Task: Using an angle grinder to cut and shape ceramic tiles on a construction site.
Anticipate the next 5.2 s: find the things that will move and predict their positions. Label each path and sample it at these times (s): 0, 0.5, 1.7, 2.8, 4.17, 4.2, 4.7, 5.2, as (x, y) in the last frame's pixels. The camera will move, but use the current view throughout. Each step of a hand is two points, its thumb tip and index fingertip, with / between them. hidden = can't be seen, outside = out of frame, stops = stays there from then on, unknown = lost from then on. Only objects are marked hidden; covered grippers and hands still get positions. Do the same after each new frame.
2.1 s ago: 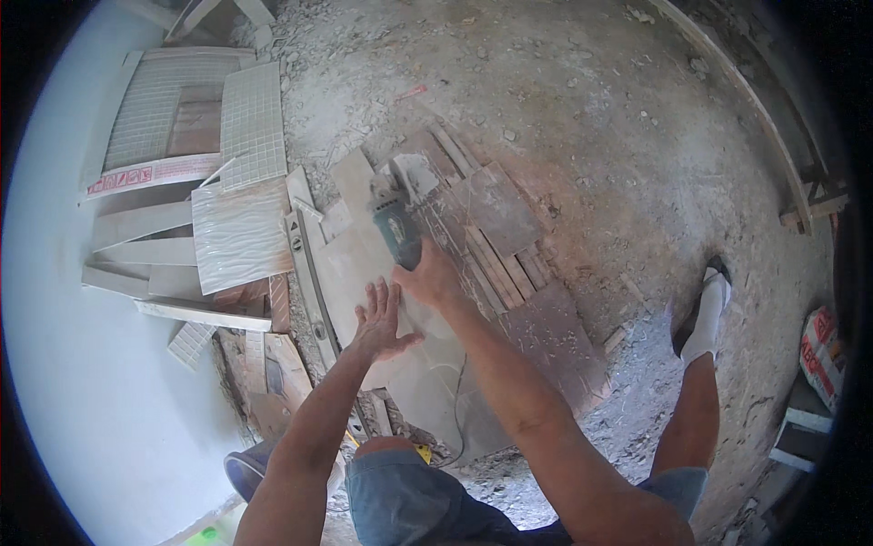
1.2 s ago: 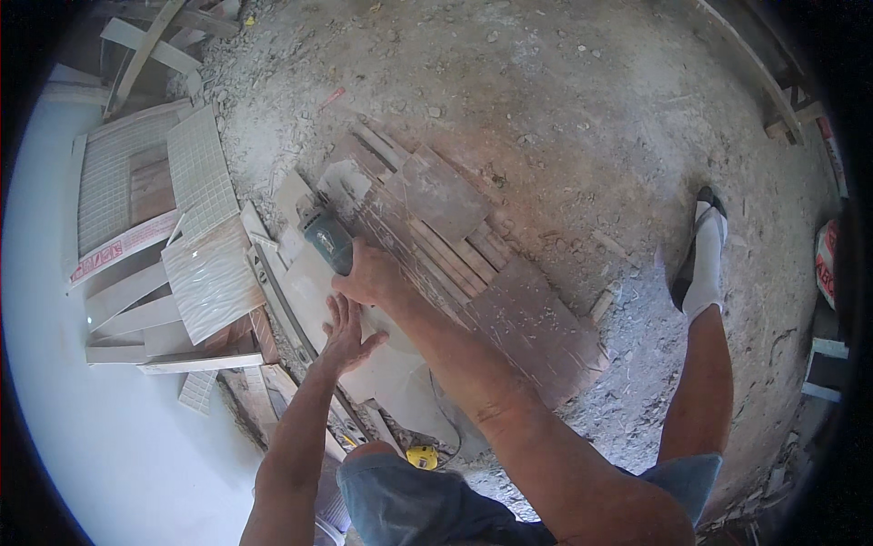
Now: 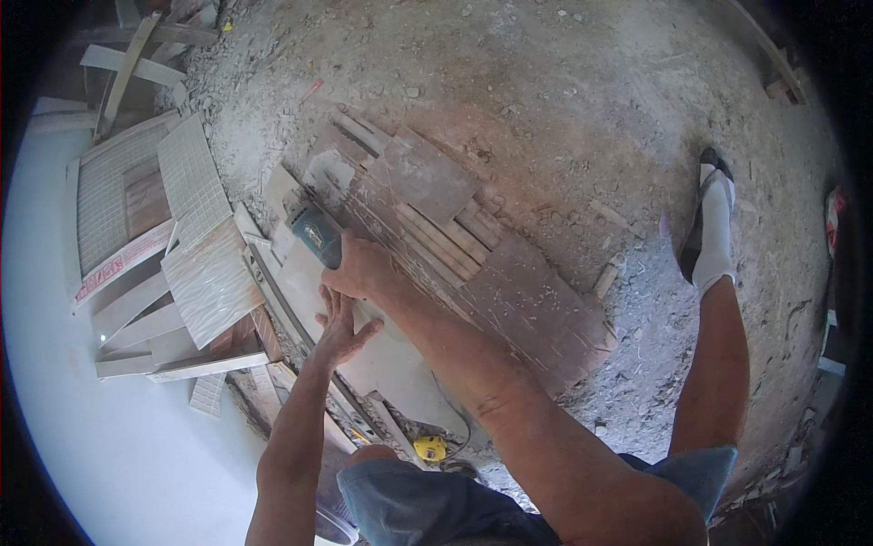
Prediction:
teal angle grinder: (314, 229) (315, 233) (325, 241) (333, 247) (343, 260) (343, 260) (349, 264) (354, 267)
right hand: (333, 274)/(353, 237) (335, 278)/(353, 241) (336, 283)/(362, 245) (351, 294)/(373, 255) (362, 305)/(384, 264) (362, 306)/(384, 265) (363, 315)/(391, 272) (372, 314)/(394, 275)

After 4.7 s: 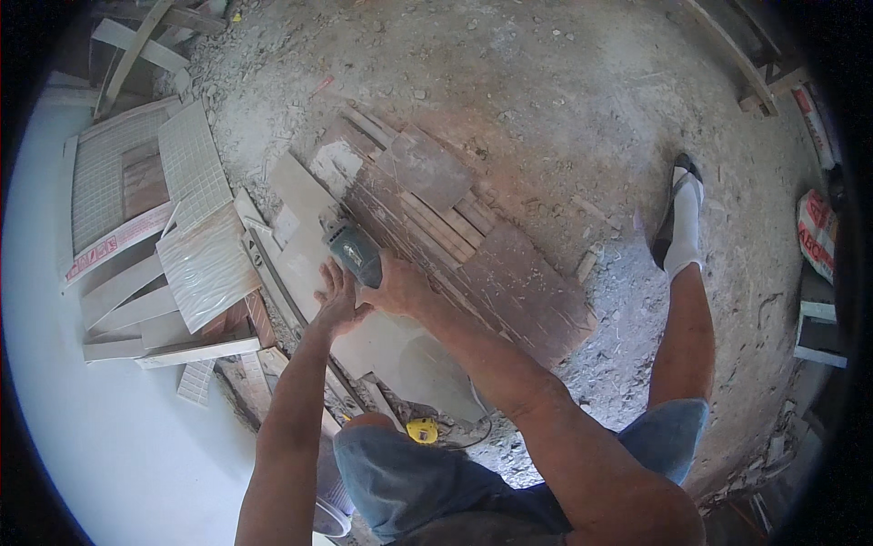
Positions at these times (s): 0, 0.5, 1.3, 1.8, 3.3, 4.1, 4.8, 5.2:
teal angle grinder: (352, 248) (356, 250) (359, 257) (363, 261) (378, 275) (385, 282) (392, 290) (395, 293)
right hand: (364, 295)/(389, 258) (372, 295)/(393, 260) (377, 303)/(397, 263) (378, 309)/(402, 264) (397, 321)/(413, 287) (404, 330)/(420, 288) (410, 335)/(425, 291) (411, 340)/(429, 302)

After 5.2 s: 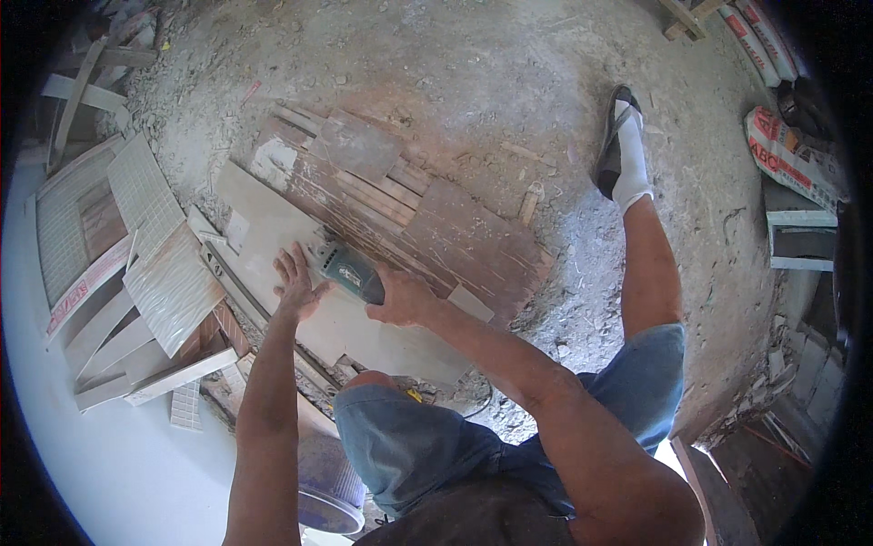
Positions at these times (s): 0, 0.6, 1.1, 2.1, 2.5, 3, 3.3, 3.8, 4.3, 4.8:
teal angle grinder: (348, 269) (353, 275) (362, 278) (373, 284) (377, 287) (381, 287) (384, 291) (392, 294) (479, 274) (425, 287)
right hand: (371, 311)/(383, 273) (377, 314)/(388, 271) (386, 318)/(395, 279) (395, 322)/(405, 286) (401, 327)/(408, 287) (404, 330)/(413, 293) (408, 332)/(415, 294) (418, 335)/(423, 294) (462, 352)/(497, 300) (417, 358)/(467, 300)

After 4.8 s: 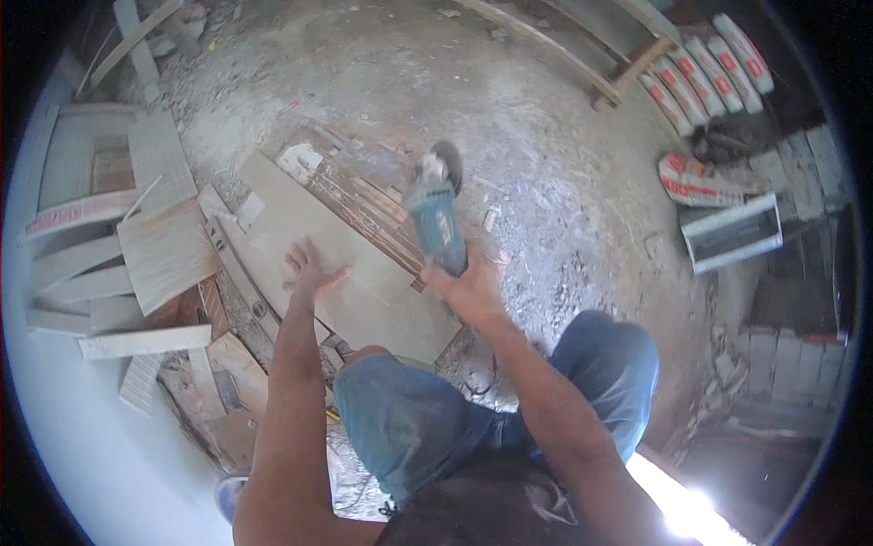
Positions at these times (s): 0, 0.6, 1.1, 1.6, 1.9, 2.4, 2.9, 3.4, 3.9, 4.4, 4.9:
teal angle grinder: (436, 221) (370, 254) (362, 257) (365, 260) (364, 263) (370, 269) (372, 271) (376, 275) (379, 278) (383, 281) (387, 284)
right hand: (429, 271)/(460, 242) (382, 289)/(393, 264) (378, 292)/(384, 269) (381, 291)/(388, 266) (381, 297)/(387, 270) (388, 303)/(393, 275) (392, 307)/(395, 285) (395, 308)/(399, 285) (400, 312)/(402, 283) (405, 313)/(405, 287) (409, 317)/(411, 287)

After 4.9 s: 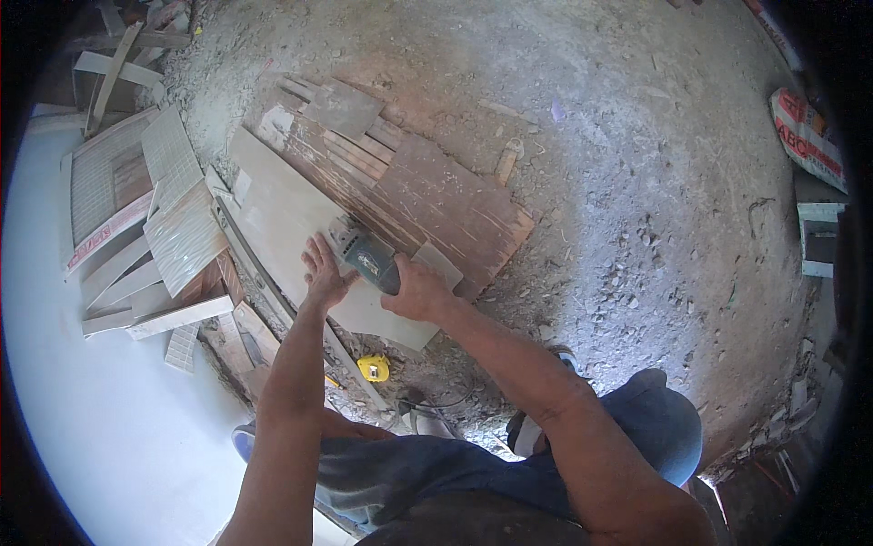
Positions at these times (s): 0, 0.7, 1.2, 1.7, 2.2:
teal angle grinder: (367, 258) (374, 262) (379, 267) (381, 270) (386, 272)
right hand: (389, 300)/(403, 258) (395, 304)/(409, 263) (399, 307)/(413, 265) (402, 309)/(416, 268) (407, 313)/(421, 271)

